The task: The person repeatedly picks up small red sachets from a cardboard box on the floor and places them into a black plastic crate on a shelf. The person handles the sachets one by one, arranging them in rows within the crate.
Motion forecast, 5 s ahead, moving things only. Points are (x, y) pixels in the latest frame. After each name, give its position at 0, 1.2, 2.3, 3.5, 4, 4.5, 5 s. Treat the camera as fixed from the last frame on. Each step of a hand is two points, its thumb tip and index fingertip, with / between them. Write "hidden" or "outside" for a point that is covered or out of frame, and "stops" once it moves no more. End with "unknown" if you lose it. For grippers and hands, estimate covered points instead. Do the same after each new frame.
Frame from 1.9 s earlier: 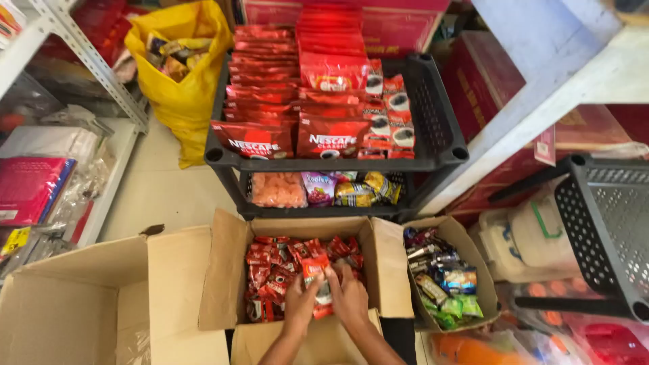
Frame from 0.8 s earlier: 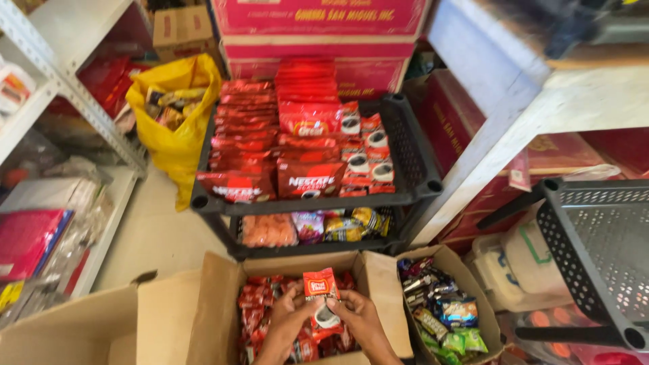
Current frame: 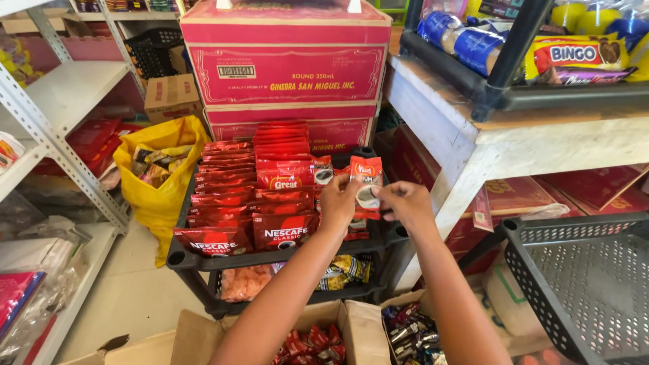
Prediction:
red Great Taste coffee sachet: (366, 187) (342, 172) (344, 170) (342, 176) stops
left hand: (360, 175)/(353, 177) (358, 217)/(347, 175) (350, 200)/(339, 170) (380, 283)/(392, 263) outside outside (281, 364)/(290, 357)
right hand: (375, 187)/(380, 193) (356, 168)/(360, 170) (358, 169)/(359, 171) (413, 187)/(413, 171) outside outside outside

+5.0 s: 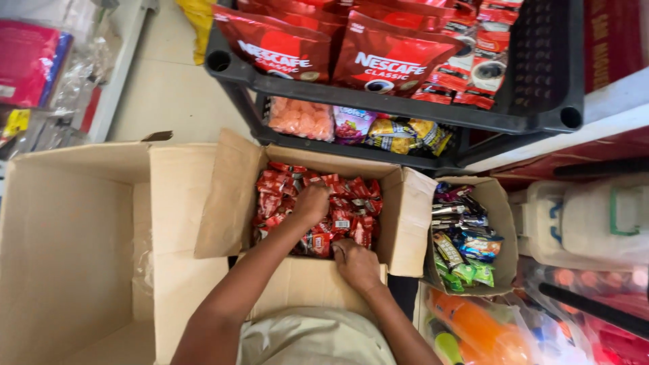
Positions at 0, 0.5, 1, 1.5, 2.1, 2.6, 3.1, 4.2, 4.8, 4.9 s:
red Great Taste coffee sachet: hidden hidden (342, 188) (343, 253) (317, 244) (307, 253) (304, 256) (308, 268) (309, 248) (309, 249)
left hand: (319, 200)/(329, 196) (347, 205)/(350, 201) (322, 216)/(330, 194) (301, 272)/(314, 267) (308, 237)/(305, 217) (326, 267)/(318, 229) (324, 266)/(317, 235) (326, 283)/(323, 250) (328, 249)/(316, 233) (325, 246)/(313, 230)
right hand: (336, 249)/(335, 244) (337, 248)/(336, 244) (340, 245)/(338, 238) (374, 231)/(354, 225) (341, 277)/(352, 256) (328, 279)/(335, 256) (329, 280)/(337, 264) (324, 294)/(337, 277) (332, 267)/(339, 246) (330, 263)/(339, 241)

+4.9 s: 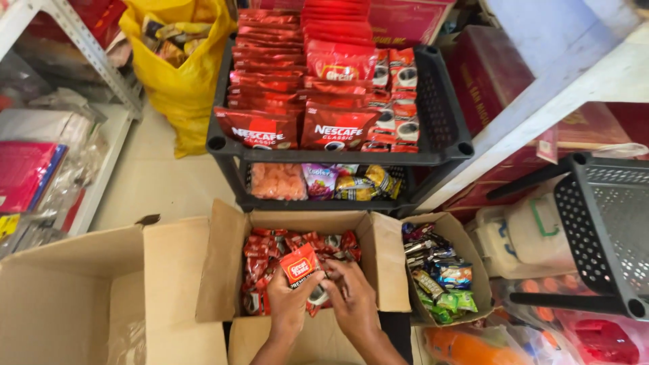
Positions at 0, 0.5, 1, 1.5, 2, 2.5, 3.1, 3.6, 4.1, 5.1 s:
red Great Taste coffee sachet: (306, 275) (314, 271) (331, 272) (339, 269) (342, 278) (342, 303) (351, 309) (352, 251) (334, 253) (419, 96)
left hand: (319, 272)/(308, 261) (314, 259)/(307, 248) (309, 260)/(306, 256) (312, 265)/(316, 283) (309, 272)/(320, 274) (312, 283)/(308, 289) (315, 284)/(304, 300) (342, 259)/(329, 237) (343, 257)/(324, 235) (440, 67)/(432, 50)
right hand: (325, 282)/(330, 262) (354, 280)/(345, 276) (356, 268)/(350, 281) (363, 259)/(354, 271) (370, 269)/(363, 279) (371, 310)/(368, 309) (389, 291)/(382, 300) (393, 259)/(373, 260) (359, 257)/(362, 242) (452, 87)/(452, 100)

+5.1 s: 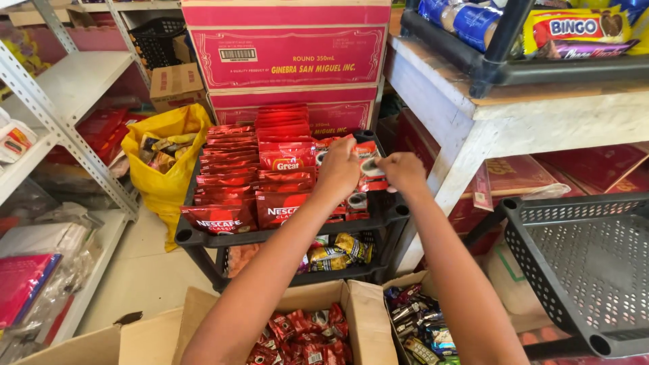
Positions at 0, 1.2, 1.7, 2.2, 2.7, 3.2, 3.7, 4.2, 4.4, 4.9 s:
red Great Taste coffee sachet: (369, 166) (353, 181) (351, 182) (350, 181) (352, 178) (359, 189) stops
red Great Taste coffee sachet: hidden hidden hidden hidden hidden hidden outside outside outside (289, 347)
left hand: (356, 147)/(350, 135) (358, 212)/(358, 189) (375, 213)/(352, 183) (378, 211)/(360, 184) (380, 212)/(359, 183) outside/(303, 360) outside outside (263, 353)/(270, 359) (278, 343)/(274, 327)
right hand: (376, 159)/(380, 169) (366, 177)/(371, 186) (366, 179)/(369, 186) (360, 176)/(358, 174) (371, 155)/(373, 146) (360, 294)/(358, 284) (327, 361)/(315, 344) outside outside/(292, 357) (330, 338)/(328, 322)

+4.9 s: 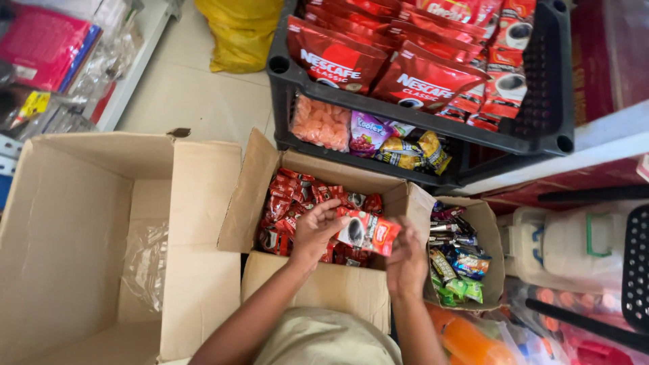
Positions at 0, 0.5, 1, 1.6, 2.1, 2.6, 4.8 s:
red Great Taste coffee sachet: (366, 231) (376, 247) (402, 277) (400, 258) (393, 248) (380, 246) hidden
left hand: (346, 220)/(341, 202) (359, 245)/(353, 234) (374, 262)/(360, 271) (365, 228)/(362, 238) (356, 218)/(350, 237) (360, 243)/(348, 262) unknown
right hand: (404, 235)/(402, 219) (413, 233)/(400, 237) (438, 252)/(426, 258) (437, 242)/(424, 250) (433, 235)/(421, 248) (414, 229)/(406, 246) unknown

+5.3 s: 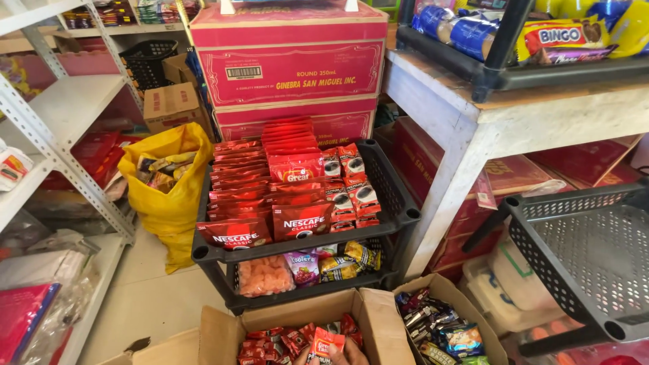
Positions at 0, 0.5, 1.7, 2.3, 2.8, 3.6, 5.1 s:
red Great Taste coffee sachet: (327, 349) (322, 360) (328, 351) (372, 250) (367, 166) (346, 167) (332, 156)
right hand: (332, 344)/(329, 334) (337, 343)/(330, 347) (344, 339)/(344, 334) (390, 269)/(389, 263) (379, 171)/(382, 166) (351, 188)/(353, 185) (392, 154)/(385, 156)

